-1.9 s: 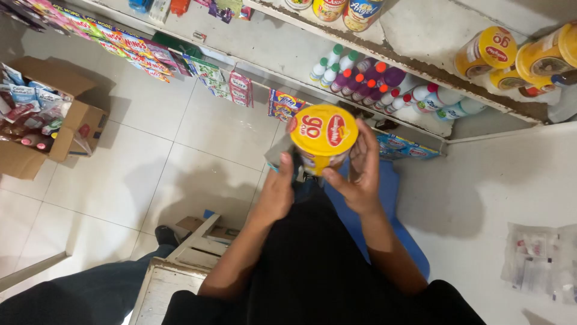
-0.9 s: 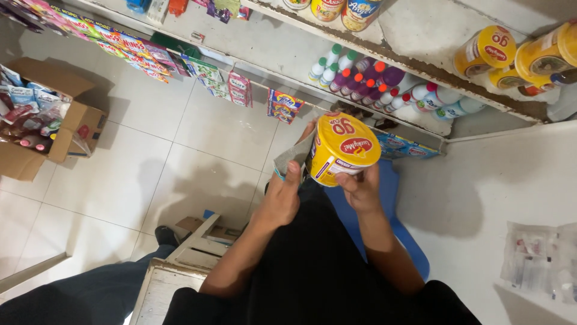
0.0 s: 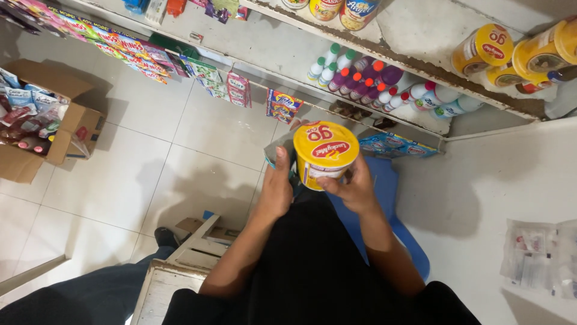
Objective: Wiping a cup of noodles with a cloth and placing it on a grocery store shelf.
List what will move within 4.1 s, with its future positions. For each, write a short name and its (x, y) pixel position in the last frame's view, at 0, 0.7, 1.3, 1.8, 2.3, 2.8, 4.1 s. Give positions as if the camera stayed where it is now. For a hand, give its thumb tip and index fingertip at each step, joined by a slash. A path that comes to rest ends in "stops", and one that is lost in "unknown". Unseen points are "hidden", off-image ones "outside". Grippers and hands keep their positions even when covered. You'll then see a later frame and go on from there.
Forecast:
yellow Lucky Me noodle cup: (325, 154) (322, 148) (333, 143) (316, 153) (317, 150) (319, 144) (323, 140)
left hand: (282, 148)/(301, 128) (284, 148)/(296, 127) (290, 149)/(307, 126) (278, 148)/(292, 120) stops
right hand: (314, 185)/(331, 152) (307, 174)/(329, 143) (316, 168)/(343, 137) (306, 182)/(322, 146) (304, 179)/(325, 145) (297, 172)/(328, 139) (306, 171)/(346, 136)

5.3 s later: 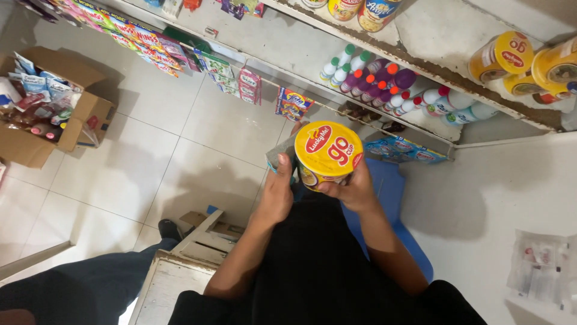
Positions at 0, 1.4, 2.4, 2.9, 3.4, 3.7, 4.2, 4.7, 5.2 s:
yellow Lucky Me noodle cup: (326, 154) (341, 140) (326, 153) (337, 144) (325, 147) (339, 140) (329, 144) (319, 150) (330, 143)
gray cloth with teal edge: (280, 155) (294, 154) (277, 153) (287, 156) (278, 154) (292, 154) (280, 153) (272, 150) (283, 151)
left hand: (286, 145)/(307, 126) (298, 154)/(316, 132) (283, 146)/(302, 125) (294, 146)/(315, 132) (284, 144)/(302, 125) (297, 156)/(307, 125) (283, 144)/(300, 119) (273, 144)/(286, 115) (286, 146)/(298, 117)
right hand: (321, 192)/(338, 146) (321, 165)/(356, 129) (316, 185)/(338, 143) (312, 171)/(362, 124) (302, 178)/(344, 128) (313, 162)/(361, 122) (311, 184)/(357, 125) (303, 189)/(334, 135) (302, 171)/(345, 127)

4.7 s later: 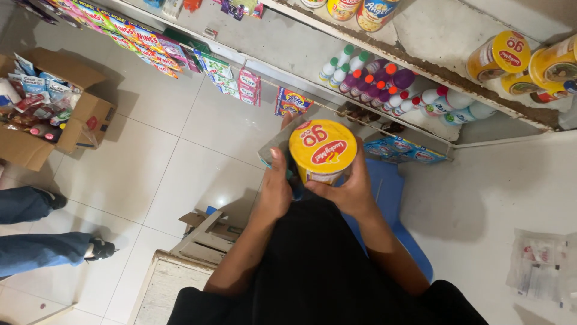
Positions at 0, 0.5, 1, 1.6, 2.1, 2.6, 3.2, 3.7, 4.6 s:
yellow Lucky Me noodle cup: (323, 152) (333, 145) (328, 150) (326, 150) (332, 147) (327, 147) (335, 149) (330, 147) (328, 150)
gray cloth with teal edge: (276, 151) (287, 152) (282, 152) (280, 152) (285, 151) (280, 151) (286, 156) stops
left hand: (278, 145)/(290, 117) (290, 147)/(302, 118) (288, 136)/(305, 119) (277, 139)/(300, 120) (288, 131)/(302, 120) (282, 129)/(292, 121) (276, 130)/(295, 118) (281, 127)/(303, 121) (304, 152)/(318, 145)
right hand: (306, 190)/(338, 136) (305, 172)/(348, 128) (301, 184)/(339, 137) (306, 184)/(341, 135) (310, 180)/(345, 136) (308, 180)/(342, 135) (319, 183)/(346, 147) (309, 180)/(345, 137) (306, 179)/(339, 143)

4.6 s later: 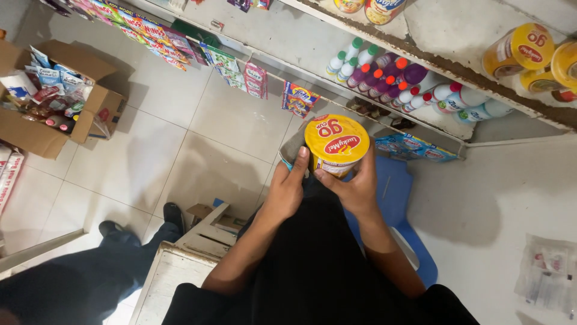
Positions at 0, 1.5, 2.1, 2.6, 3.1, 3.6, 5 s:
yellow Lucky Me noodle cup: (335, 145) (333, 145) (334, 147) (331, 147) (336, 144) (350, 138) (333, 145)
left hand: (310, 147)/(325, 140) (296, 138)/(311, 135) (292, 141)/(307, 135) (298, 132)/(308, 137) (294, 149)/(307, 130) (298, 149)/(310, 130) (292, 146)/(305, 127)
right hand: (312, 175)/(347, 139) (309, 175)/(345, 137) (309, 179)/(347, 139) (307, 175)/(343, 136) (311, 171)/(346, 137) (321, 164)/(364, 131) (310, 172)/(344, 137)

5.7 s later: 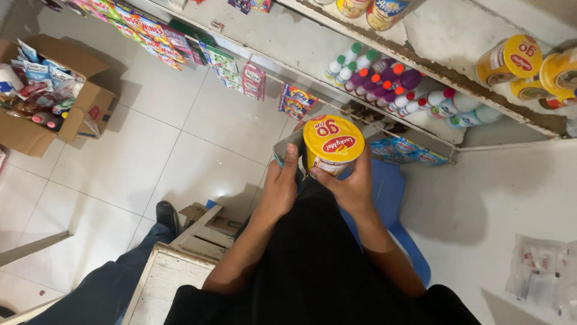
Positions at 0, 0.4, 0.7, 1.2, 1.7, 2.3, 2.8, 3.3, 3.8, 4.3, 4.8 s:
right hand: (308, 173)/(343, 138) (308, 170)/(346, 136) (308, 168)/(347, 133) (308, 167)/(347, 130) (312, 170)/(352, 125) (306, 174)/(346, 128) stops

